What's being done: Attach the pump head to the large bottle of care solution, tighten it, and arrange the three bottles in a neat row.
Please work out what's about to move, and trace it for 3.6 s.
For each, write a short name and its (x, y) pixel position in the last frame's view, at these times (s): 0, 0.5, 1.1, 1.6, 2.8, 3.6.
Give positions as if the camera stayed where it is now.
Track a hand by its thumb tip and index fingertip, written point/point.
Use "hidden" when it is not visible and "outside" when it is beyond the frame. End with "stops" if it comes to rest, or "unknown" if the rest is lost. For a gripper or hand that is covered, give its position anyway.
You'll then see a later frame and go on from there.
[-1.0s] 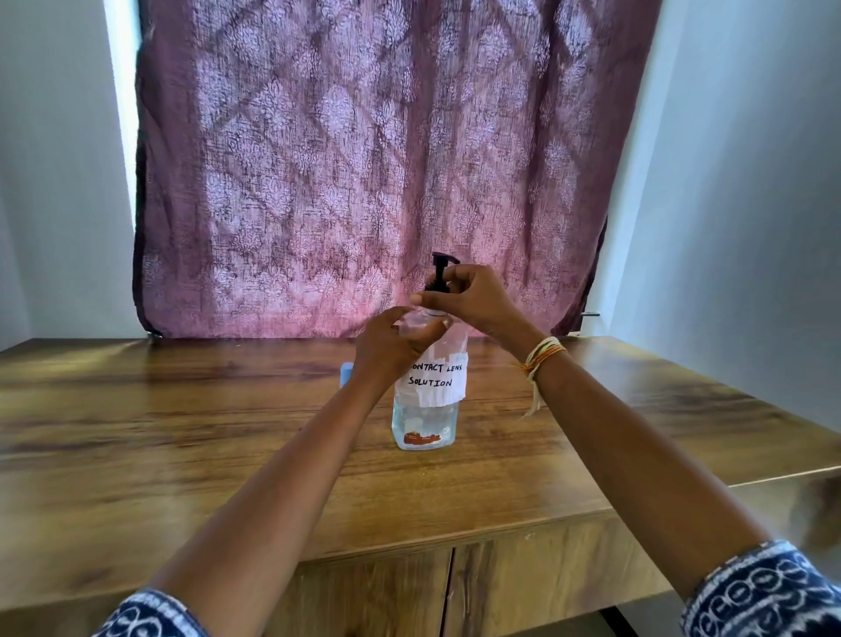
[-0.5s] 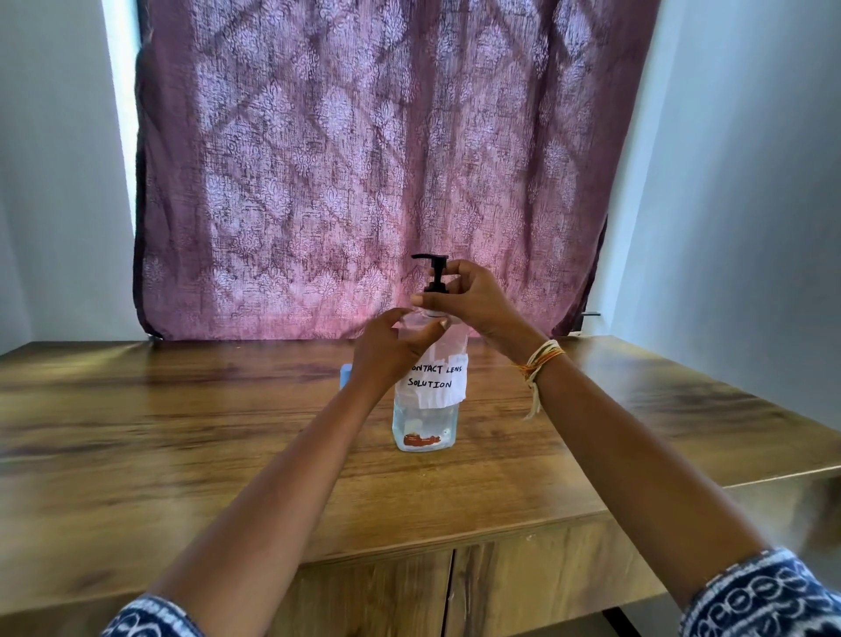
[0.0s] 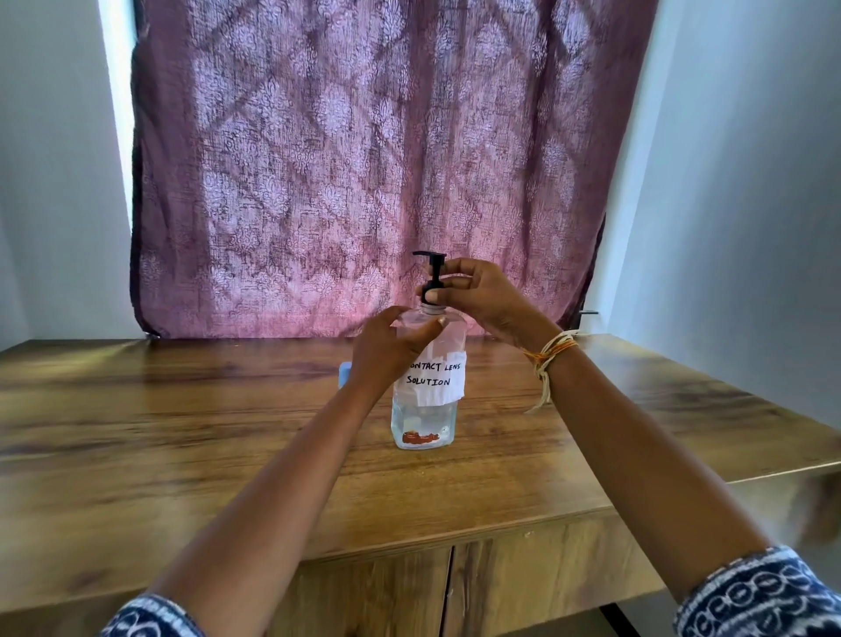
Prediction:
black pump head: (435, 272) (436, 272) (435, 279) (473, 273) (468, 271) (464, 269)
large clear bottle labeled contact lens solution: (428, 380) (429, 379) (430, 378) (467, 356) (461, 350) (457, 348)
small clear bottle with blue cap: (344, 381) (344, 381) (344, 381) (344, 381) (353, 388) (367, 377)
left hand: (442, 316)/(421, 316) (442, 316)/(420, 321) (412, 389)/(419, 385) (426, 420)/(417, 405) (371, 394)/(347, 396) (379, 406)/(355, 383)
right hand: (430, 301)/(430, 282) (416, 297)/(434, 284) (420, 436)/(426, 396) (450, 410)/(467, 373) (442, 402)/(475, 377) (437, 403)/(463, 380)

